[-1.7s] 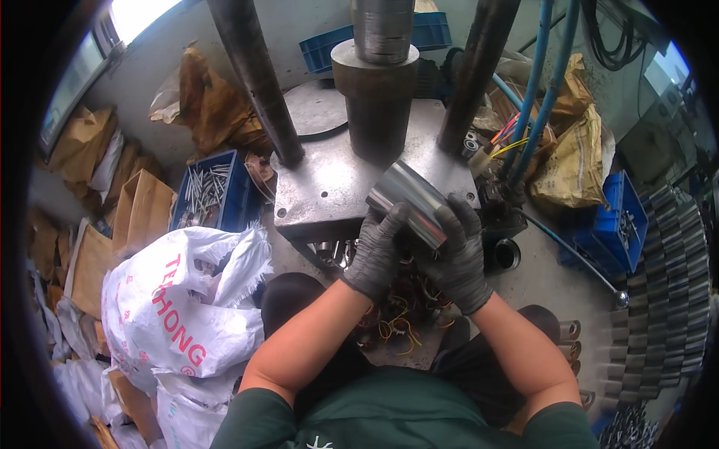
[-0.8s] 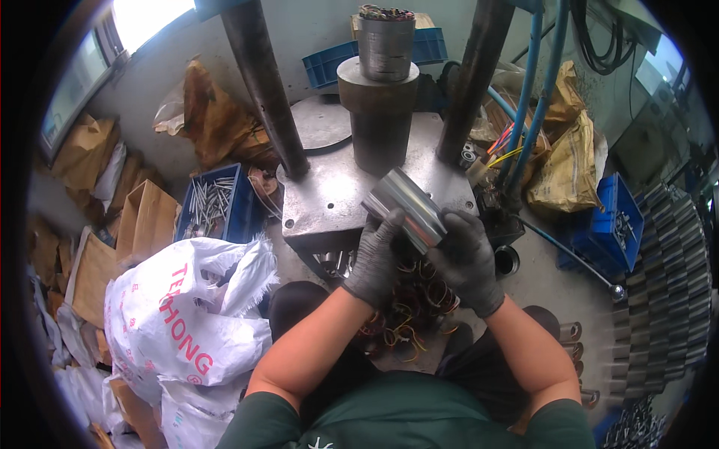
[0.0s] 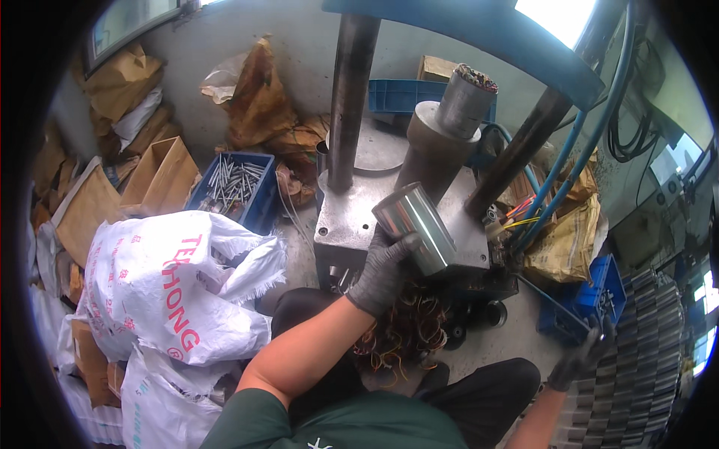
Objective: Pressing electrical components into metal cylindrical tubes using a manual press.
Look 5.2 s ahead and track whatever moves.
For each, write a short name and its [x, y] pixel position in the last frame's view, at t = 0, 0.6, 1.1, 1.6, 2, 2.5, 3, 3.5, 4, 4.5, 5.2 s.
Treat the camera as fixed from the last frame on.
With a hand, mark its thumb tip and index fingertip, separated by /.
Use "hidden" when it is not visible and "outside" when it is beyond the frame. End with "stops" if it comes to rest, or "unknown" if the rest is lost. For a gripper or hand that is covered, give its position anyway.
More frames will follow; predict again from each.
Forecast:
shiny steel tube: [413, 228] [405, 218] [380, 75] [432, 47] [451, 44] [469, 48] [471, 49] [473, 55] [473, 57] [474, 56] [476, 64]
press lever with ball knob: [565, 309] [565, 265] [569, 269] [574, 273] [578, 272] [574, 280] [573, 284] [552, 313] [540, 330] [541, 325] [556, 315]
left hand: [414, 232]/[415, 209] [415, 239]/[401, 206] [394, 115]/[396, 91] [444, 45]/[441, 52] [467, 46]/[447, 37] [488, 58]/[462, 38] [486, 65]/[463, 39] [480, 102]/[458, 75] [482, 107]/[452, 72] [488, 107]/[455, 69] [486, 103]/[454, 78]
right hand: [596, 327]/[610, 315] [609, 241]/[622, 243] unknown

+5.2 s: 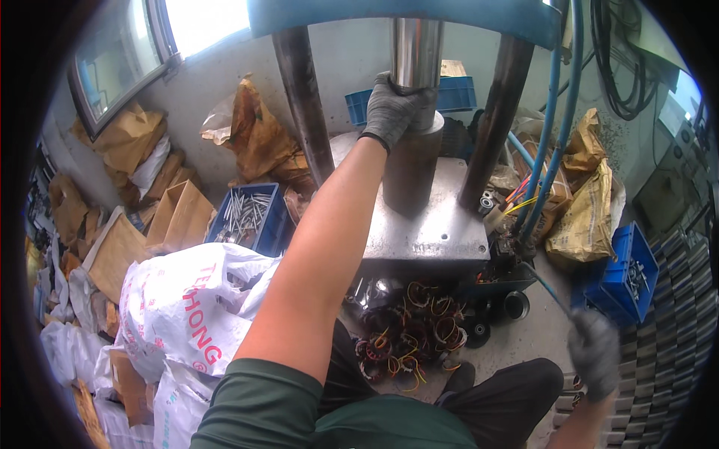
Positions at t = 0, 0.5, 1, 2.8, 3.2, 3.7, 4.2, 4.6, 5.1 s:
shiny steel tube: [417, 56] [412, 58] [413, 61] [414, 84] stops
press lever with ball knob: [559, 301] [565, 284] [550, 317] [551, 317] [552, 315] [552, 312] [551, 312] [552, 304] [577, 244]
left hand: [436, 92]/[403, 77] [436, 95]/[406, 78] [436, 92]/[415, 70] [421, 102]/[402, 81] [422, 105]/[402, 87] [424, 107]/[404, 90] [423, 108]/[401, 91] [423, 109]/[402, 91] [435, 99]/[395, 59]
right hand: [580, 321]/[579, 313] [593, 285]/[592, 273] [550, 360]/[557, 361] [563, 360]/[560, 345] [562, 364]/[557, 352] [565, 359]/[560, 351] [569, 357]/[561, 347] [579, 343]/[573, 329] [607, 185]/[611, 166]

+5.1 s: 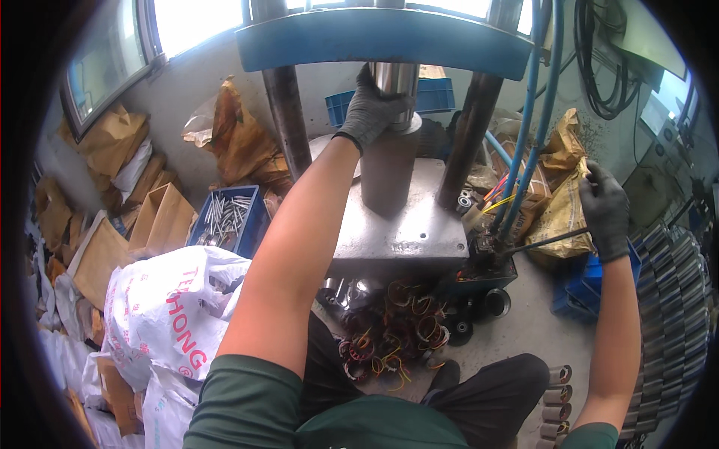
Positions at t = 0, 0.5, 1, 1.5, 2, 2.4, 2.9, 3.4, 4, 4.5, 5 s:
shiny steel tube: [395, 88] [378, 101] [348, 218] [340, 218] [320, 203] [341, 205] [394, 224] [498, 321] [554, 414] [566, 426] [556, 412]
press lever with ball knob: [556, 238] [551, 238] [530, 278] [548, 291] stops
dull grey metal sleeve: hidden hidden hidden hidden [385, 179] [389, 105] stops
wired motor stator: hidden hidden hidden hidden hidden hidden [393, 218] [499, 321] [561, 414] [575, 425] [565, 411]
left hand: [415, 100]/[376, 61] [387, 114]/[366, 89] [358, 218]/[350, 213] [353, 212]/[354, 207] [324, 202]/[337, 199] [349, 205]/[360, 199] [413, 245]/[391, 209] [420, 318]/[434, 282] [368, 346]/[381, 335] [361, 339]/[369, 327] [374, 340]/[385, 326]
right hand: [586, 181]/[590, 163] [570, 184]/[585, 166] [522, 322]/[525, 300] [371, 255]/[381, 211] [412, 191]/[415, 167] [388, 122]/[414, 101] [426, 218]/[415, 214] [500, 328]/[495, 321] [550, 414]/[546, 413] [568, 425]/[564, 424] [519, 394]/[517, 394]

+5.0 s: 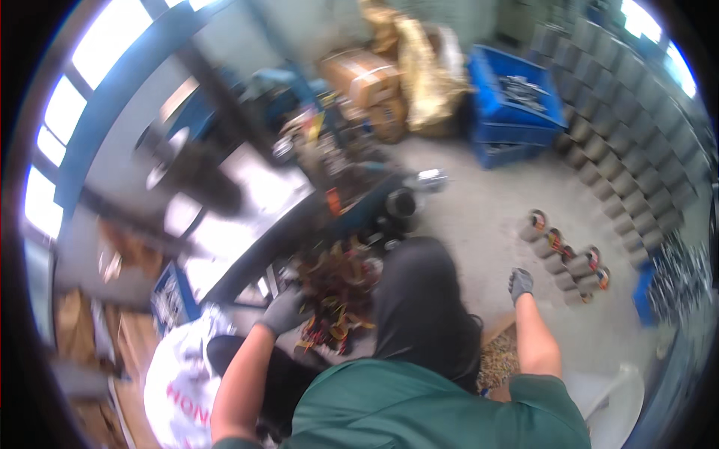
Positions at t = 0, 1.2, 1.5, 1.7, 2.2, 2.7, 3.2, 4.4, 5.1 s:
wired motor stator: hidden hidden hidden [347, 275] [293, 223] [276, 235] [262, 235] [293, 234] [296, 236]
left hand: [322, 308]/[324, 290] [302, 254]/[296, 231] [301, 250]/[295, 227] [294, 243]/[284, 219] [297, 252]/[267, 217] [290, 251]/[246, 228] [278, 260]/[256, 227] [282, 248]/[279, 237] [294, 257]/[292, 241]
right hand: [529, 266]/[528, 267] [347, 286]/[339, 274] [339, 289]/[333, 275] [339, 279]/[337, 267] [311, 219]/[309, 199] [292, 233]/[291, 210] [286, 249]/[273, 212] [298, 213]/[288, 219] [293, 242]/[289, 223]

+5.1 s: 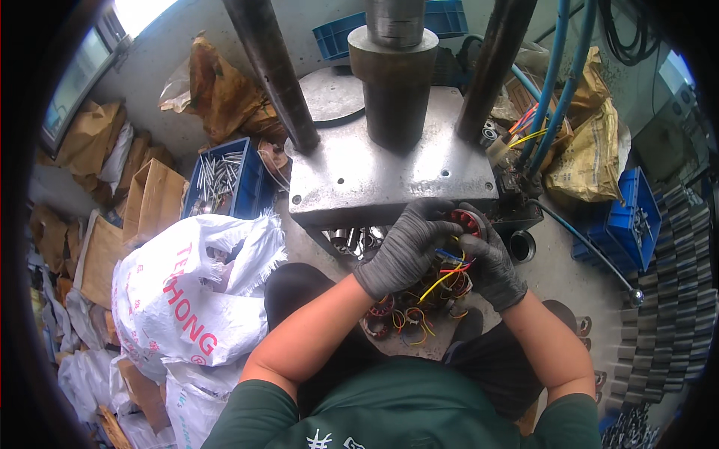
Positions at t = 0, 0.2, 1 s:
left hand: [440, 245]/[457, 232] [448, 243]/[451, 214] [446, 242]/[442, 211]
right hand: [468, 237]/[457, 207] [464, 246]/[457, 209] [440, 263]/[453, 206]

